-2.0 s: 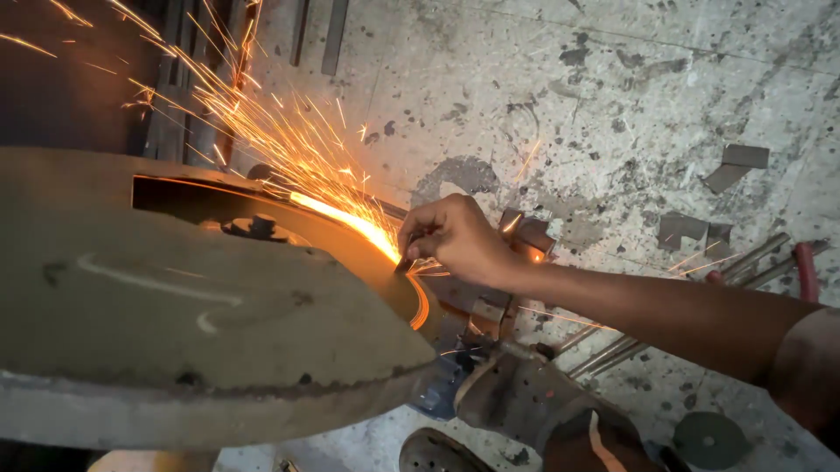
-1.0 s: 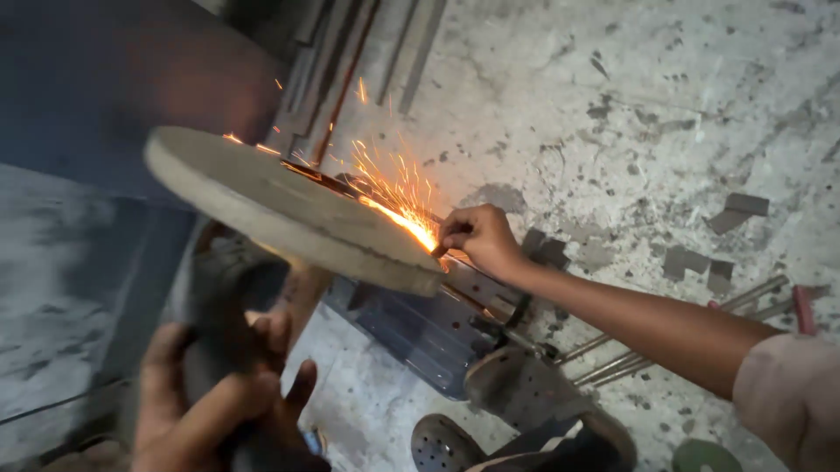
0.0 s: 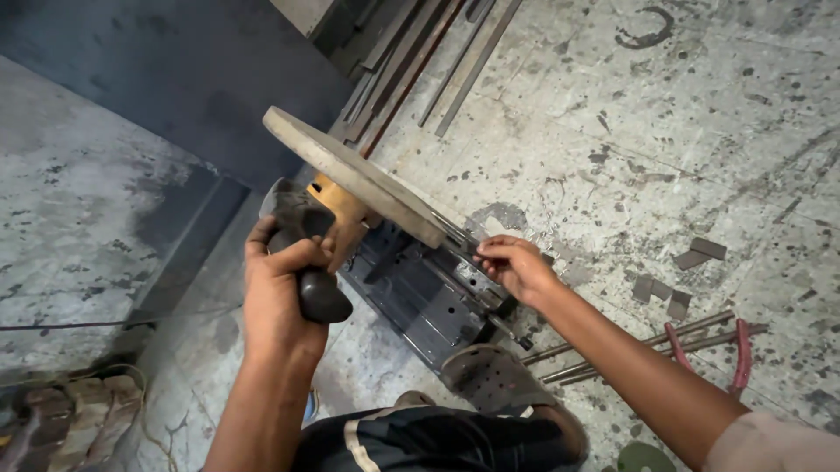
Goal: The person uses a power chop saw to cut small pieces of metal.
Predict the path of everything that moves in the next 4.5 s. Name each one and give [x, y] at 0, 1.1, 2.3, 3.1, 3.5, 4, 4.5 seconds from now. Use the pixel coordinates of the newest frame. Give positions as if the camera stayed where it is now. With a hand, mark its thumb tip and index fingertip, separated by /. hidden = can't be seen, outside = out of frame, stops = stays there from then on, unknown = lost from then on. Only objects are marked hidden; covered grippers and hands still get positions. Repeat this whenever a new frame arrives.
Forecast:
chop saw with grey guard and black handle: [352, 216] [350, 207] [362, 198] [352, 192] stops
small flat metal piece: [472, 248] [460, 227] [456, 223] [458, 221] [451, 225] [577, 243] [662, 248]
left hand: [321, 252]/[275, 213] [316, 262]/[255, 216] [323, 264]/[270, 218] [315, 261]/[263, 216] [311, 262]/[255, 219] [299, 261]/[260, 217] [302, 259]/[280, 203]
right hand: [482, 250]/[481, 248] [470, 231]/[468, 223] [465, 225]/[455, 218] [464, 213]/[462, 210] [456, 212]/[453, 206] [576, 253]/[574, 249] [545, 225]/[538, 213]

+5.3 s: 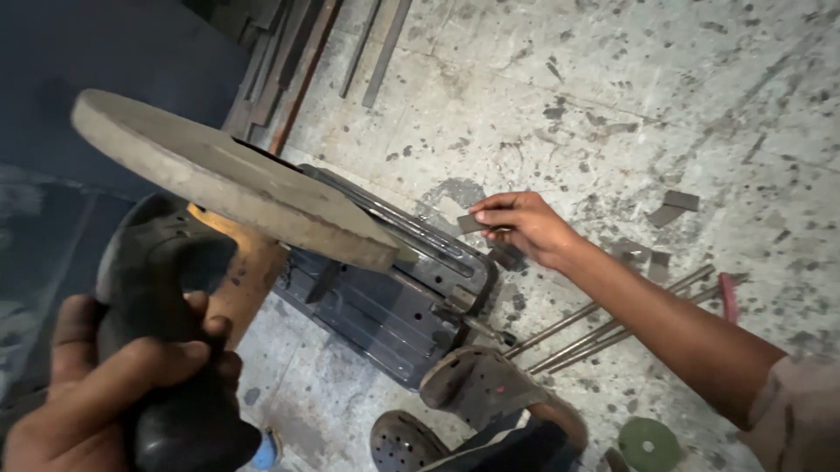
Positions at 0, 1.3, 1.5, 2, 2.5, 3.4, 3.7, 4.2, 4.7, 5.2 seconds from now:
small flat metal piece: [472, 223] [419, 248] [420, 248] [422, 240] [417, 245] [428, 241] [476, 226] [494, 230] [480, 234] [409, 236]
left hand: [195, 364]/[128, 321] [169, 365]/[121, 283] [167, 369]/[114, 293] [164, 369]/[120, 282] [166, 366]/[108, 297] [157, 370]/[123, 280] [166, 365]/[126, 282] [169, 371]/[126, 280] [173, 368]/[114, 284] [161, 382]/[115, 298]
right hand: [479, 217]/[472, 212] [426, 253]/[432, 256] [431, 249]/[436, 246] [437, 251]/[423, 234] [438, 258]/[420, 239] [466, 238]/[440, 242] [479, 241]/[479, 212] [482, 247]/[489, 229] [484, 229]/[474, 224] [414, 228]/[410, 220]

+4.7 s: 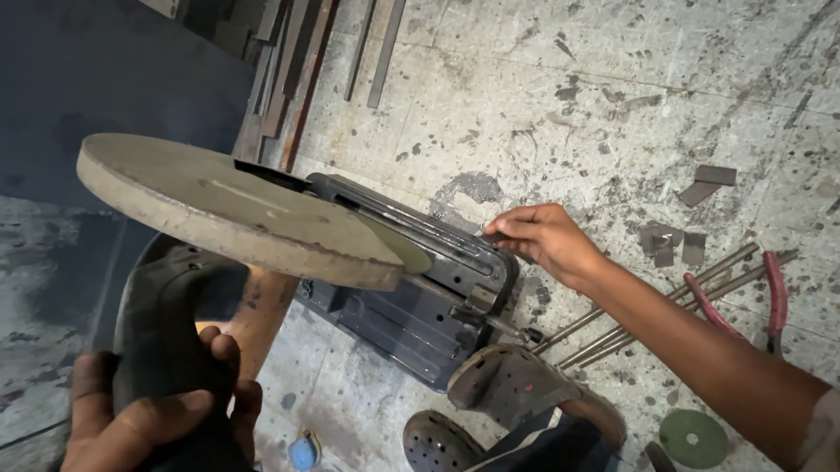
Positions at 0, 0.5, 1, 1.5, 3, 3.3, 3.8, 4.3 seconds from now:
small flat metal piece: [495, 237] [422, 244] [409, 244] [410, 242] [411, 247] [448, 239] [448, 249] [434, 257]
left hand: [196, 394]/[141, 314] [188, 405]/[146, 326] [161, 370]/[159, 314] [167, 381]/[148, 311] [192, 385]/[150, 308] [185, 373]/[147, 298] [211, 386]/[185, 335] [210, 383]/[176, 324]
right hand: [498, 231]/[489, 227] [427, 234]/[422, 227] [417, 230]/[414, 230] [416, 230]/[412, 230] [417, 236]/[414, 235] [454, 233]/[449, 225] [460, 247]/[458, 247] [448, 255]/[453, 260]

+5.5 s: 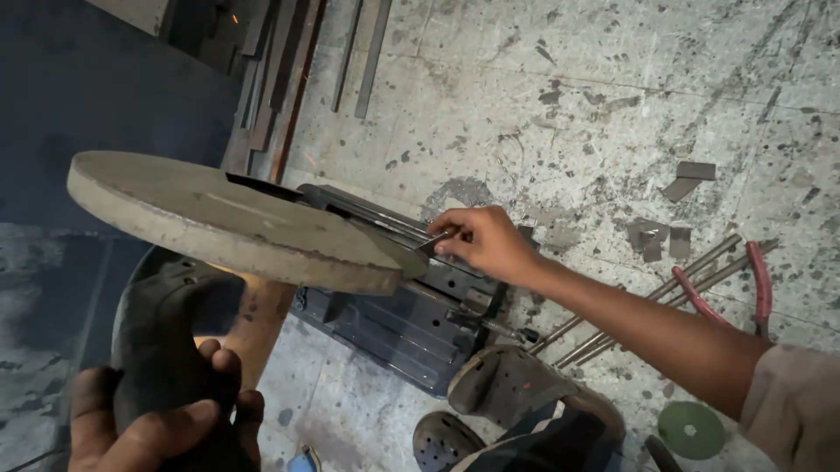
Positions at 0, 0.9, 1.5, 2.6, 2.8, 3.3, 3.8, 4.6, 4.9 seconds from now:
small flat metal piece: [434, 241] [419, 261] [421, 245] [443, 242] [416, 243] [420, 248] [491, 265] [420, 247] [420, 246]
left hand: [199, 406]/[132, 332] [197, 402]/[130, 333] [200, 398]/[153, 325] [210, 404]/[164, 340] [216, 413]/[158, 352] [207, 401]/[128, 339] [206, 393]/[153, 317] [212, 406]/[141, 344] [197, 386]/[143, 337]
right hand: [437, 249]/[431, 235] [441, 259]/[421, 252] [426, 228]/[426, 235] [445, 227]/[444, 236] [417, 226]/[416, 225] [422, 233]/[422, 229] [496, 254]/[499, 268] [422, 229]/[423, 227] [423, 227]/[420, 231]

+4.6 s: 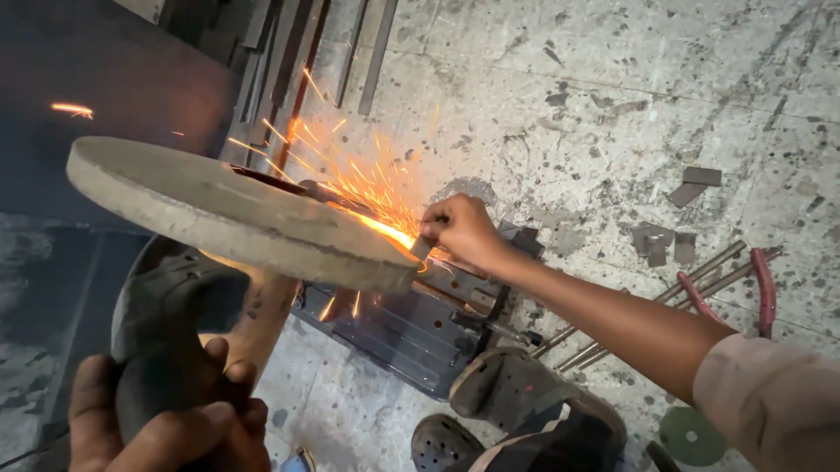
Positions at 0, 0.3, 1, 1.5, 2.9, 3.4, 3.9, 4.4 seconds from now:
chop saw with grey guard and black handle: [260, 253] [262, 248] [258, 253] [252, 253] [258, 252] [266, 248] [241, 260] [257, 246]
small flat metal piece: [421, 246] [423, 244] [422, 251] [507, 257] [436, 247] [432, 241] [559, 217] [624, 228]
left hand: [211, 408]/[136, 343] [195, 387]/[138, 335] [176, 363]/[181, 337] [177, 359]/[173, 327] [206, 378]/[144, 320] [215, 386]/[151, 335] [202, 365]/[198, 341] [209, 374]/[171, 303]
right hand: [424, 229]/[424, 226] [425, 226]/[422, 230] [429, 230]/[422, 229] [505, 246]/[503, 258] [442, 235]/[436, 231] [446, 238]/[438, 210] [564, 234]/[558, 229] [535, 248]/[514, 228]

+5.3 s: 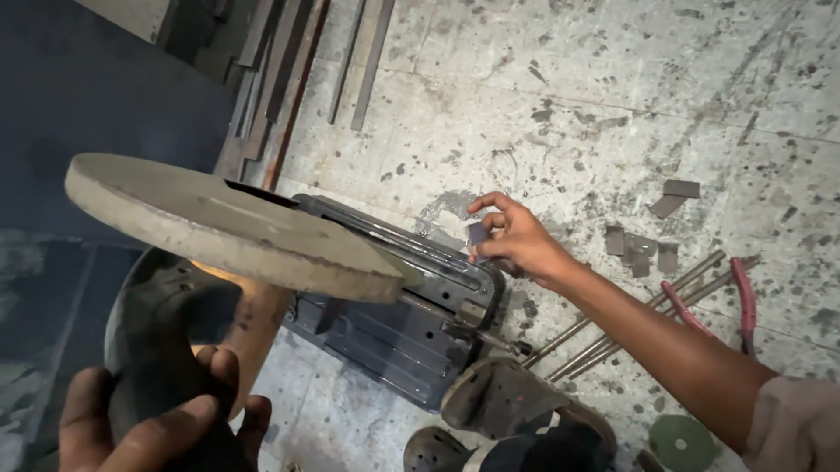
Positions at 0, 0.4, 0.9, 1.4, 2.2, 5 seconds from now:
chop saw with grey guard and black handle: [252, 266] [258, 266] [255, 266] [258, 267] [261, 264] [215, 278]
small flat metal piece: [478, 236] [435, 245] [418, 262] [422, 268] [426, 261] [408, 256]
left hand: [197, 394]/[125, 341] [203, 412]/[101, 369] [197, 400]/[112, 349] [202, 397]/[116, 353] [233, 422]/[238, 407] [79, 386]/[90, 365]
right hand: [477, 249]/[471, 220] [438, 240]/[433, 235] [430, 260]/[430, 263] [432, 268]/[431, 274] [438, 261]/[437, 261] [418, 259]/[402, 248]

